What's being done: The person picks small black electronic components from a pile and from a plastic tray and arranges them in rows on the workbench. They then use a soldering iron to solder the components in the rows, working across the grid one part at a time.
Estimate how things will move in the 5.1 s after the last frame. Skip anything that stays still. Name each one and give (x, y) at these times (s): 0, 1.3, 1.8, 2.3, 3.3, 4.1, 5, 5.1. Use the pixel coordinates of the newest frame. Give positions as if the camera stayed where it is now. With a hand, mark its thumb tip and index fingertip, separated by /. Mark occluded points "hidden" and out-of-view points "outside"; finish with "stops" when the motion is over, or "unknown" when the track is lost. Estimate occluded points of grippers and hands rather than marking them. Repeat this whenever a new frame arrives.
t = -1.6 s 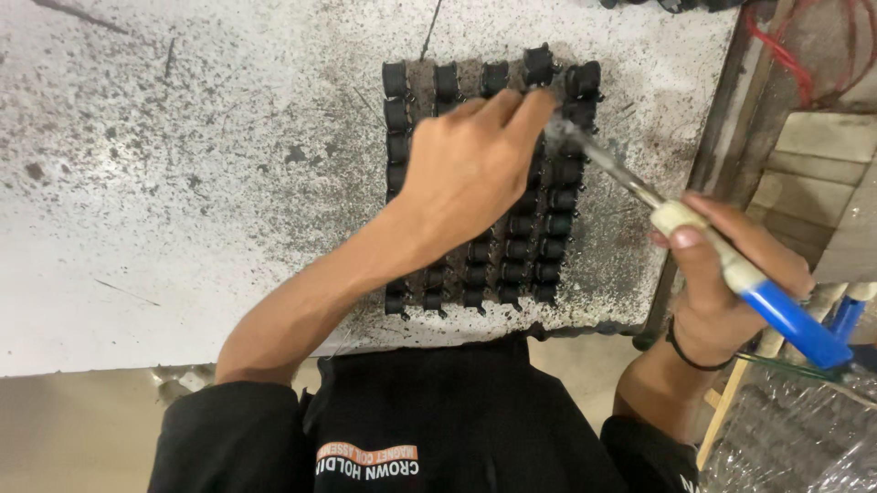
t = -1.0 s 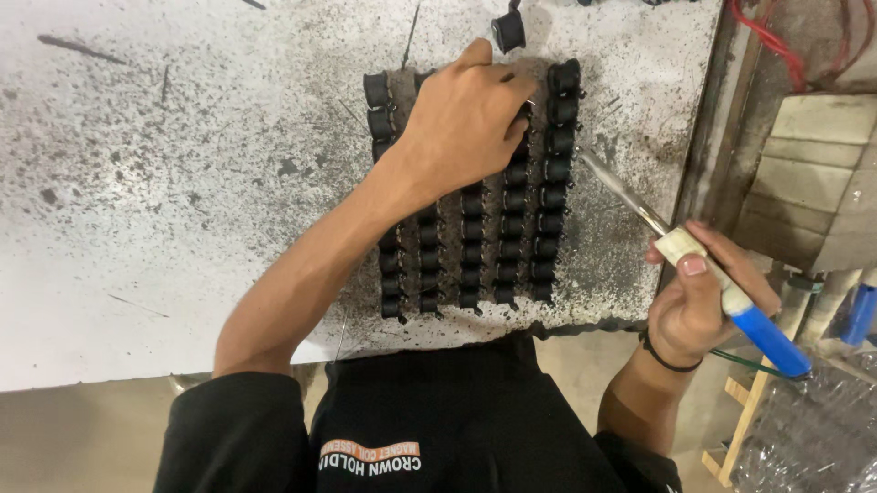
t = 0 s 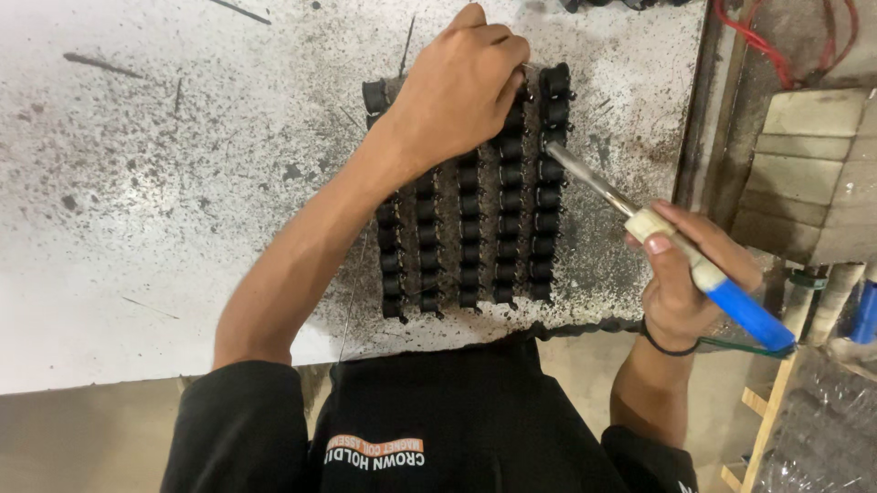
soldering iron with blue and cream handle: (671, 246) (656, 260) (669, 258) (651, 289) (643, 285) (644, 311) (670, 319) (656, 315)
thin solder wire: hidden (523, 162) (524, 176) (525, 190) hidden (524, 214) (513, 212) (512, 211)
left hand: (511, 77)/(514, 69) (494, 179)/(510, 159) (497, 172)/(516, 149) (498, 207)/(512, 188) (507, 211)/(522, 190) (498, 235)/(507, 214) (490, 232)/(505, 209) (486, 227)/(490, 215)
right hand: (664, 238)/(665, 213) (646, 254)/(654, 231) (639, 241)/(650, 218) (637, 278)/(647, 256) (605, 266)/(625, 235) (626, 299)/(640, 273) (644, 301)/(654, 271) (657, 315)/(662, 285)

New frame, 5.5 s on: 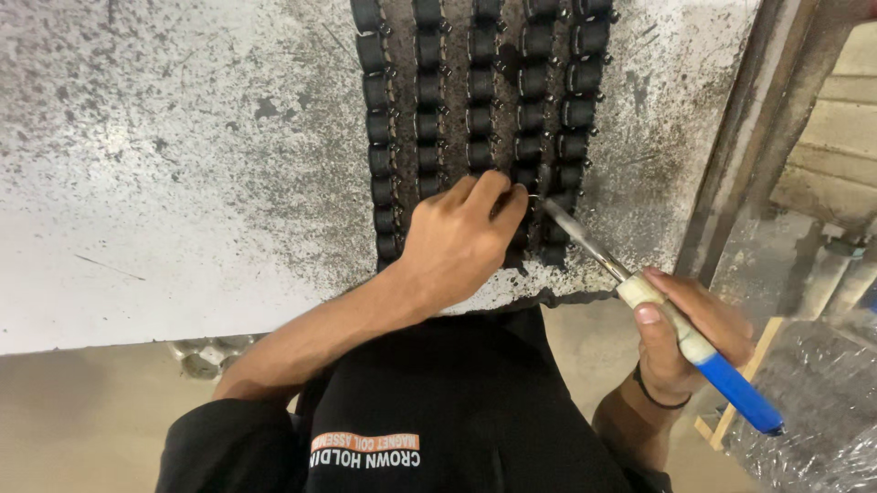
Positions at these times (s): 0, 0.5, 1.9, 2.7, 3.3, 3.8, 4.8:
soldering iron with blue and cream handle: (658, 310) (644, 317) (644, 342) (608, 376) (621, 386) (612, 396) (593, 394)
thin solder wire: (532, 196) hidden (513, 242) (513, 258) (514, 267) (504, 270) (484, 275)
left hand: (497, 221)/(514, 188) (516, 225)/(535, 195) (488, 288)/(497, 240) (507, 268)/(525, 244) (480, 288)/(502, 265) (502, 293)/(512, 270) (454, 297)/(472, 272)
right hand: (645, 307)/(660, 278) (619, 308)/(643, 276) (644, 344)/(662, 319) (584, 363)/(600, 364) (617, 381)/(627, 355) (590, 382)/(613, 357) (582, 387)/(596, 360)

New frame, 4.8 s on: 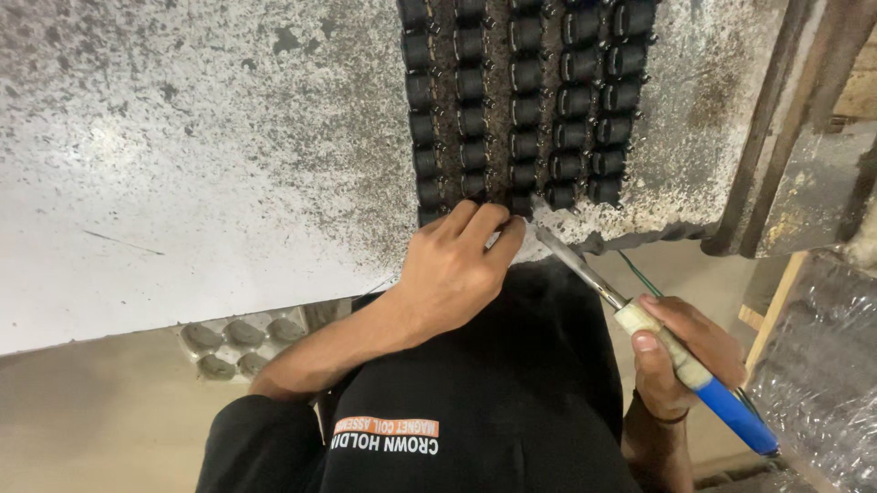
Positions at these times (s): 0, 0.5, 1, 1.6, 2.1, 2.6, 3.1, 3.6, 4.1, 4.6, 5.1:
soldering iron with blue and cream handle: (655, 338) (633, 348) (667, 311) (649, 315) (677, 276) (649, 286) (690, 247) (664, 252) (700, 206) (674, 206) (715, 170)
thin solder wire: (528, 222) (527, 206) (526, 188) (528, 175) (529, 164) (534, 147) (540, 129) (539, 112) (539, 95) (536, 72) (532, 48)
left hand: (495, 249)/(515, 218) (515, 251)/(527, 221) (495, 213)/(516, 174) (515, 221)/(537, 188) (498, 195)/(517, 153) (518, 199)/(535, 162) (501, 163)/(522, 120) (519, 176)/(531, 136) (500, 133)/(524, 94) (522, 134)/(538, 90) (492, 85)/(518, 41)
right hand: (643, 331)/(653, 303) (605, 332)/(631, 309) (657, 307)/(666, 274) (609, 311)/(615, 297) (675, 274)/(682, 244) (612, 291)/(616, 281) (686, 246)/(694, 213) (628, 251)/(647, 214) (694, 202)/(704, 174) (638, 201)/(666, 158) (705, 164)/(715, 136)

